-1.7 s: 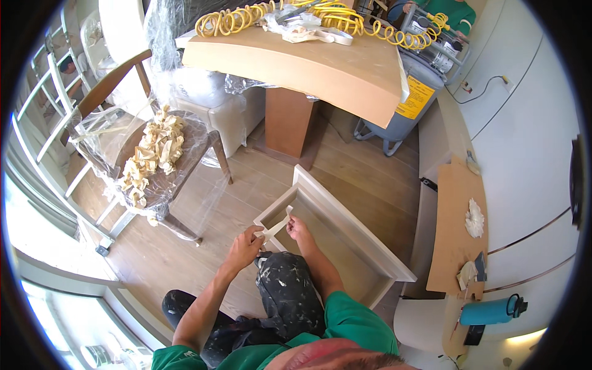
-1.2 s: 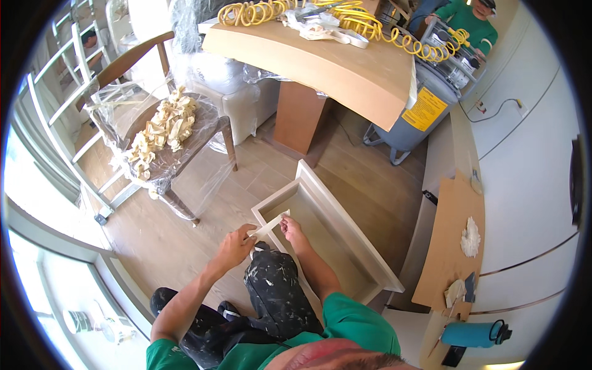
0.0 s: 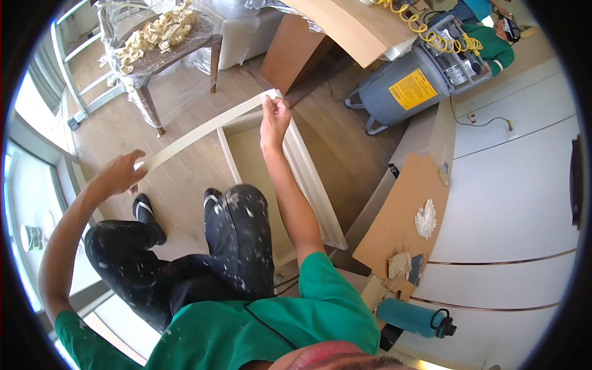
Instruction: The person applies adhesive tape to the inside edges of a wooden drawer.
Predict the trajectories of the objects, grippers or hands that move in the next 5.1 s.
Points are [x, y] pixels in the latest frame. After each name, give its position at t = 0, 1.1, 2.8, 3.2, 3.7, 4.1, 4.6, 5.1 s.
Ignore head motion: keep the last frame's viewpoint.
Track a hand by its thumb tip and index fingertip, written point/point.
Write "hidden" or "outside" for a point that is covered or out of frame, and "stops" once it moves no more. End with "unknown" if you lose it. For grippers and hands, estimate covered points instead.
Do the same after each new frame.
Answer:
roll of beige masking tape: [140, 170] [187, 158] [195, 144] [195, 143] [196, 141] [196, 140] hidden hidden
left hand: [143, 168]/[142, 157] [196, 154]/[200, 158] [203, 138]/[208, 132] stops
right hand: [266, 98]/[267, 105] [265, 136]/[268, 138] [261, 134]/[266, 137] [267, 134]/[269, 136] stops

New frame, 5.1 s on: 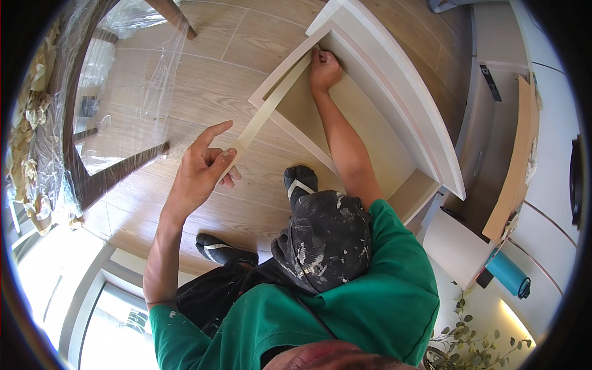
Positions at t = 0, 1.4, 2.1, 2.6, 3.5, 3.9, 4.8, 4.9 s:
right hand: [314, 50]/[319, 54] [311, 53]/[316, 51] [312, 52]/[317, 49] [312, 55]/[315, 51] [300, 62]/[312, 71] stops

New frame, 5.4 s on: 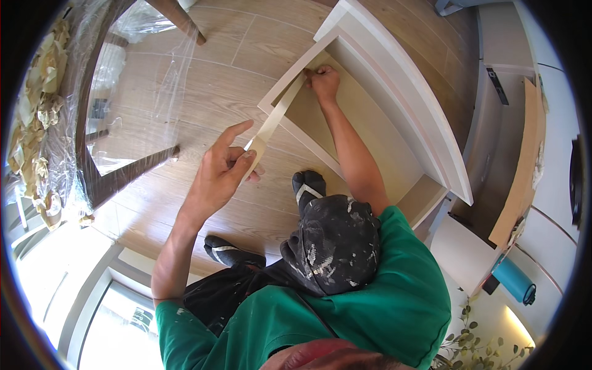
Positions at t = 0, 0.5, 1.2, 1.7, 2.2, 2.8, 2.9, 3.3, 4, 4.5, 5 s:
roll of beige masking tape: [251, 160] [249, 162] [248, 163] [227, 195] [218, 214] [210, 218] stops
left hand: [252, 155]/[251, 127] [252, 150]/[251, 124] [251, 156]/[250, 130] [233, 176]/[238, 165] [217, 204]/[224, 182] [207, 206]/[214, 180] [208, 207]/[215, 180] stops
right hand: [306, 69]/[316, 76] [307, 72]/[319, 59] [305, 72]/[323, 53] [304, 72]/[320, 55] [309, 74]/[317, 77] [309, 64]/[316, 71] stops

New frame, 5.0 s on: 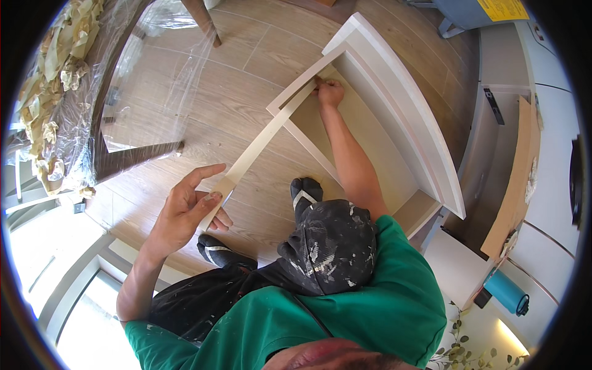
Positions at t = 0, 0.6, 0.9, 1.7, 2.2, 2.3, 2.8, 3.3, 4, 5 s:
roll of beige masking tape: [216, 203] [218, 204] [219, 204] [219, 203] [219, 205] [218, 205] [218, 206] [220, 201] [223, 200] [273, 191]
right hand: [316, 76]/[323, 84] [316, 76]/[322, 84] [316, 77]/[322, 83] [317, 76]/[319, 83] [321, 69]/[320, 81] [324, 69]/[323, 77] [325, 67]/[327, 77] [312, 81]/[311, 88] [303, 88]/[303, 95] [302, 89]/[302, 94]

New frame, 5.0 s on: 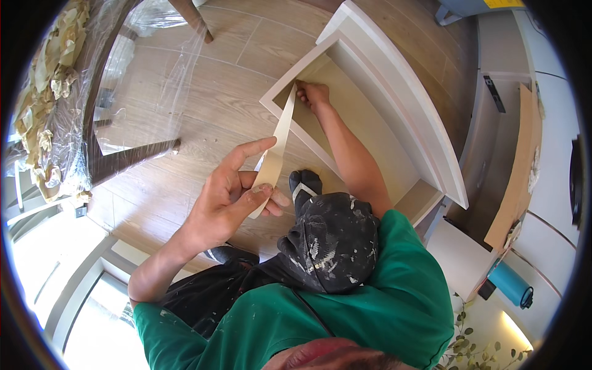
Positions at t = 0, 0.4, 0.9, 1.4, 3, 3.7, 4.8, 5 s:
roll of beige masking tape: [265, 185] [263, 185] [264, 184] [248, 178] [218, 235] [271, 199] [278, 170] [278, 170]
left hand: [267, 187]/[272, 145] [265, 186]/[270, 145] [269, 185]/[272, 144] [252, 174]/[256, 138] [214, 204]/[230, 205] [270, 184]/[287, 173] [279, 151]/[296, 144] [279, 151]/[297, 142]
right hand: [297, 80]/[297, 86] [296, 81]/[297, 87] [297, 80]/[302, 90] [301, 89]/[301, 79] [305, 97]/[299, 82] [286, 96]/[290, 104] [280, 100]/[283, 108] [280, 101]/[284, 108]

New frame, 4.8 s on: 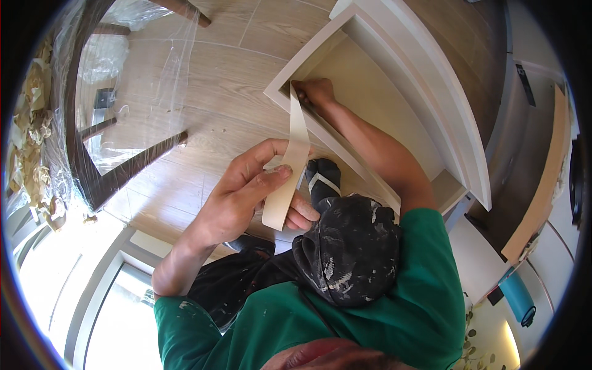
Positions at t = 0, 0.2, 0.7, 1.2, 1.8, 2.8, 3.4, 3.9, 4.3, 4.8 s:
roll of beige masking tape: [283, 188] [283, 188] [282, 189] [280, 187] [281, 185] [278, 178] [261, 169] [244, 165] [231, 173] [234, 171]
left hand: [282, 168]/[304, 153] [282, 167]/[305, 151] [280, 166]/[304, 152] [279, 165]/[303, 152] [280, 160]/[304, 149] [276, 156]/[295, 148] [263, 151]/[274, 148] [248, 151]/[250, 144] [235, 162]/[243, 154] [228, 165]/[243, 147]
right hand: [293, 82]/[297, 90] [293, 82]/[298, 90] [293, 82]/[297, 90] [293, 82]/[298, 90] [294, 82]/[303, 92] [301, 94]/[293, 85] stops

